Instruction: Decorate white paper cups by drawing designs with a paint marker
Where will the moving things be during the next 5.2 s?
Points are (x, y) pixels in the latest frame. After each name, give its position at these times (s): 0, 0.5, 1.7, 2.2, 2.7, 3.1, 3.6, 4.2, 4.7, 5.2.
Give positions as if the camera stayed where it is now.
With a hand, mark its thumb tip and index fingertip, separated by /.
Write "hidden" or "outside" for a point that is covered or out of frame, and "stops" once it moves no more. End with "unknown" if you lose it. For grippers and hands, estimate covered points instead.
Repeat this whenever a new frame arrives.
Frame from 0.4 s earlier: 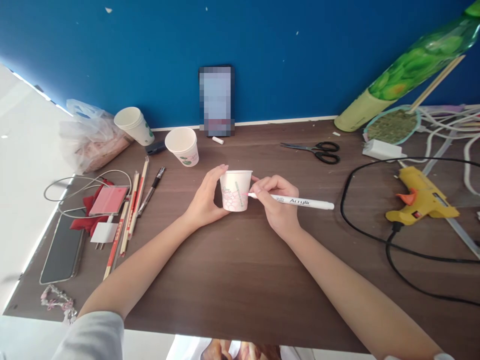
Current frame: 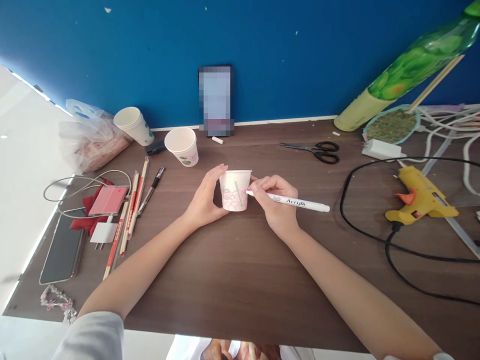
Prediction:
right hand: (251, 184)/(262, 196) (256, 183)/(266, 194) (252, 186)/(262, 198) (248, 189)/(259, 199) (251, 186)/(263, 198) (253, 185)/(266, 198) (274, 173)/(269, 195) (251, 192)/(260, 195) stops

